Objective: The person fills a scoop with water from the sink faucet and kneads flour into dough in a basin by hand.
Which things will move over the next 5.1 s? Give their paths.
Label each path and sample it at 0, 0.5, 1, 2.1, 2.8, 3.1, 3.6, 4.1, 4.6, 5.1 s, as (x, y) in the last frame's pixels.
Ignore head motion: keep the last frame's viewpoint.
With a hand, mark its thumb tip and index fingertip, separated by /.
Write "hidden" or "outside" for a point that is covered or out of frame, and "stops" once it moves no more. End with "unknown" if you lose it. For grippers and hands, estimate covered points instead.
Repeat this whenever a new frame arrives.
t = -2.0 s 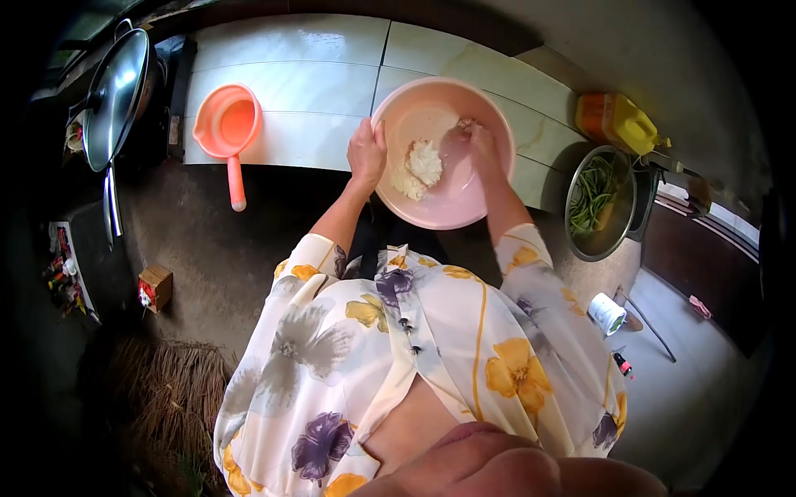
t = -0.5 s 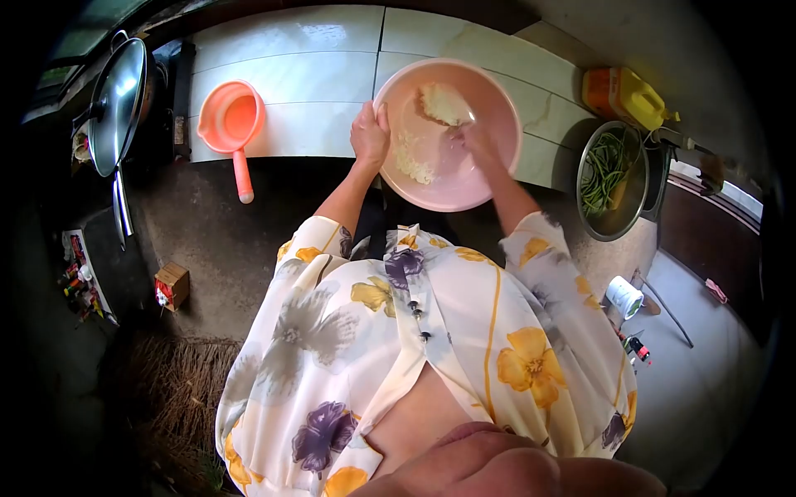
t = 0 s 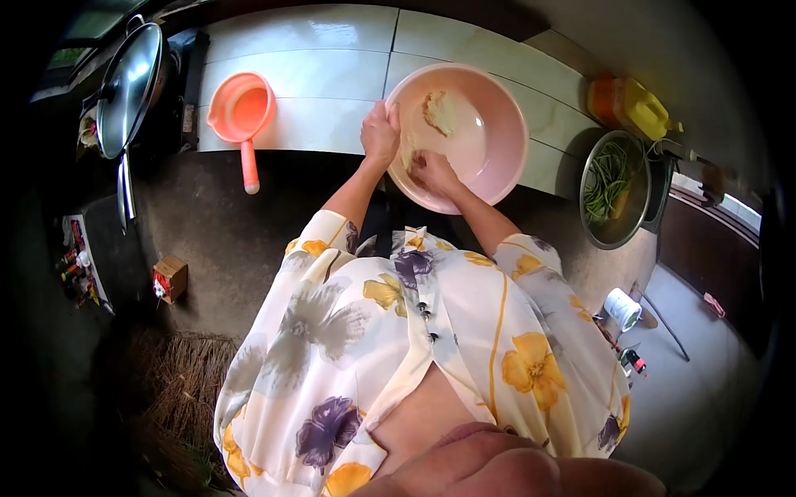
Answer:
orange plastic water scoop: (243, 111) (242, 110) (252, 109) (371, 114) (379, 121) (374, 120) (367, 116) (360, 113) (276, 114) (248, 108)
left hand: (395, 106)/(388, 107) (252, 142)/(227, 144) (266, 153)/(264, 160) (331, 182)/(316, 164) stops
right hand: (414, 170)/(417, 163) (410, 140)/(410, 133) (427, 139)/(424, 143) (438, 148)/(430, 139) (418, 147)/(403, 127) (438, 151)/(427, 138) (418, 146)/(404, 124) (428, 162)/(415, 147) (419, 167)/(412, 153) (424, 171)/(416, 166)

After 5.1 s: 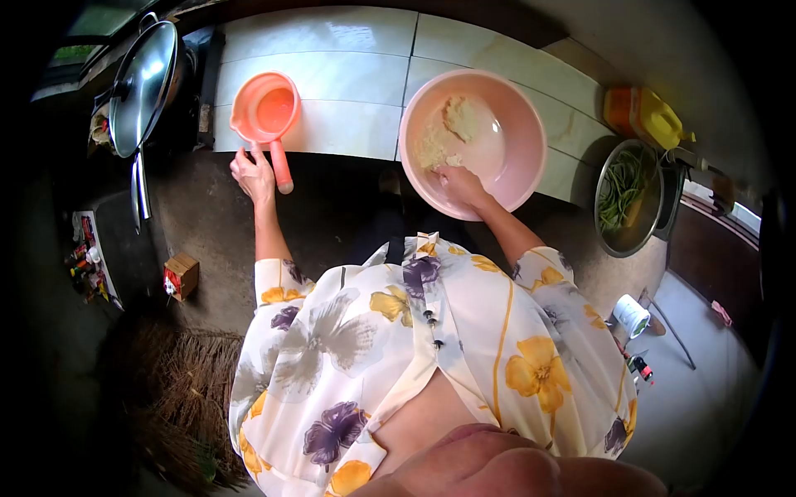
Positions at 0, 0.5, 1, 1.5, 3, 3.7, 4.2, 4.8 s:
lump of white dough: (460, 118) (460, 118) (460, 118) (460, 118) (431, 137) (419, 146) (449, 115) (485, 144)
left hand: (256, 143)/(244, 149) (410, 121)/(405, 111) (411, 119)/(404, 110) (411, 118)/(405, 110) (414, 120)/(408, 112) (398, 112)/(401, 124) (414, 120)/(410, 118) (413, 121)/(407, 115)
right hand: (443, 177)/(435, 172) (439, 181)/(433, 178) (431, 173)/(429, 171) (420, 163)/(414, 162) (430, 144)/(425, 137) (423, 158)/(417, 146) (442, 126)/(441, 117) (496, 149)/(493, 137)

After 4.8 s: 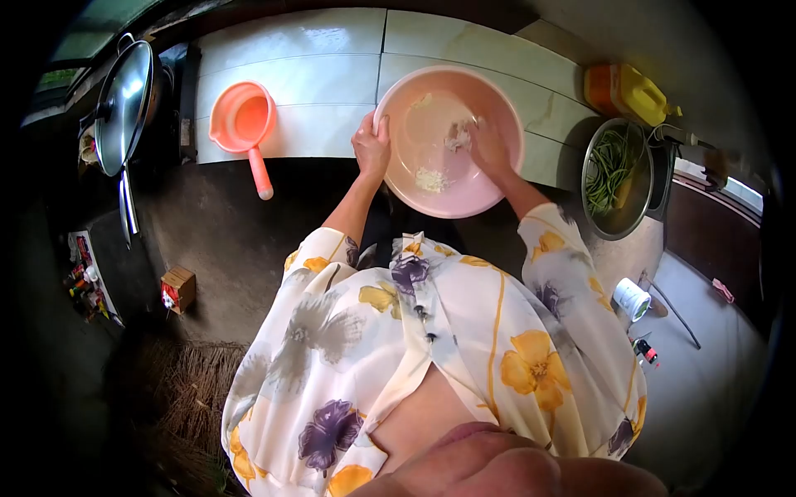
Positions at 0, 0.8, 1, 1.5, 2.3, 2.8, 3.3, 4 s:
lump of white dough: (461, 134) (439, 130) (424, 108) (404, 157) (413, 142) (402, 135) (402, 132) (400, 119)
right hand: (473, 138)/(469, 127) (442, 131)/(444, 115) (431, 108)/(431, 92) (409, 160)/(405, 151) (417, 139)/(424, 130) (399, 136)/(403, 127) (407, 120)/(406, 118) (400, 118)/(401, 116)

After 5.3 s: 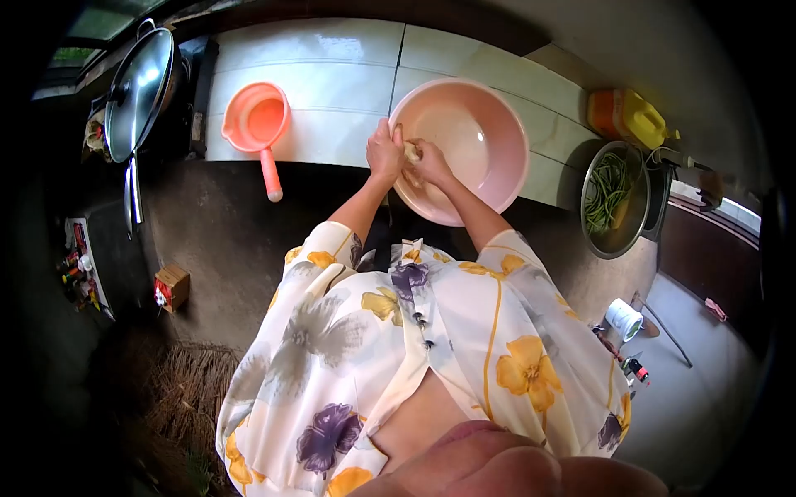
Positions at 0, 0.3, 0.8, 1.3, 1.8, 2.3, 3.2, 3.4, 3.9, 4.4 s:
lump of white dough: (412, 153) (468, 119) (457, 134) (461, 169) (414, 175) (436, 168) (415, 151) (415, 147) (420, 173) (420, 161)
right hand: (406, 158)/(415, 138) (466, 120)/(474, 113) (455, 148)/(455, 135) (464, 182)/(463, 166) (415, 179)/(412, 169) (434, 166)/(435, 155) (403, 146)/(406, 148) (403, 141)/(407, 145) (413, 177)/(413, 170) (407, 157)/(410, 158)

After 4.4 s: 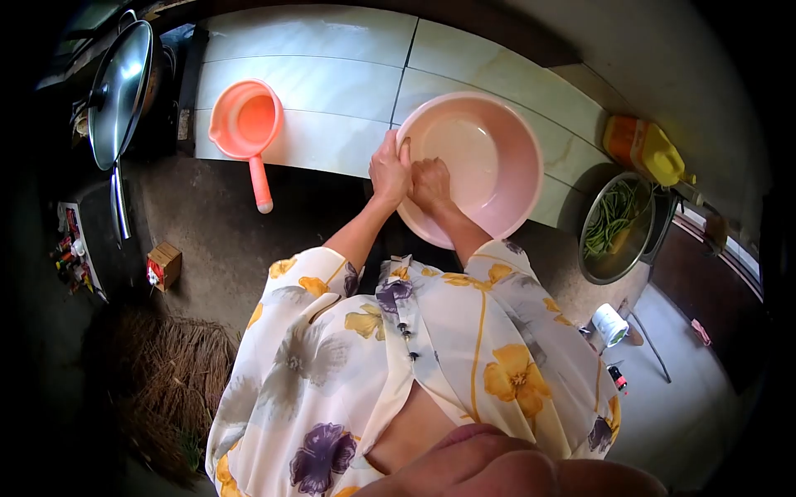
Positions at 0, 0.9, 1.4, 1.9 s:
lump of white dough: (420, 176) (426, 172) (416, 146) (470, 116)
right hand: (407, 172)/(411, 172) (415, 176)/(416, 171) (417, 147)/(422, 144) (462, 117)/(470, 116)

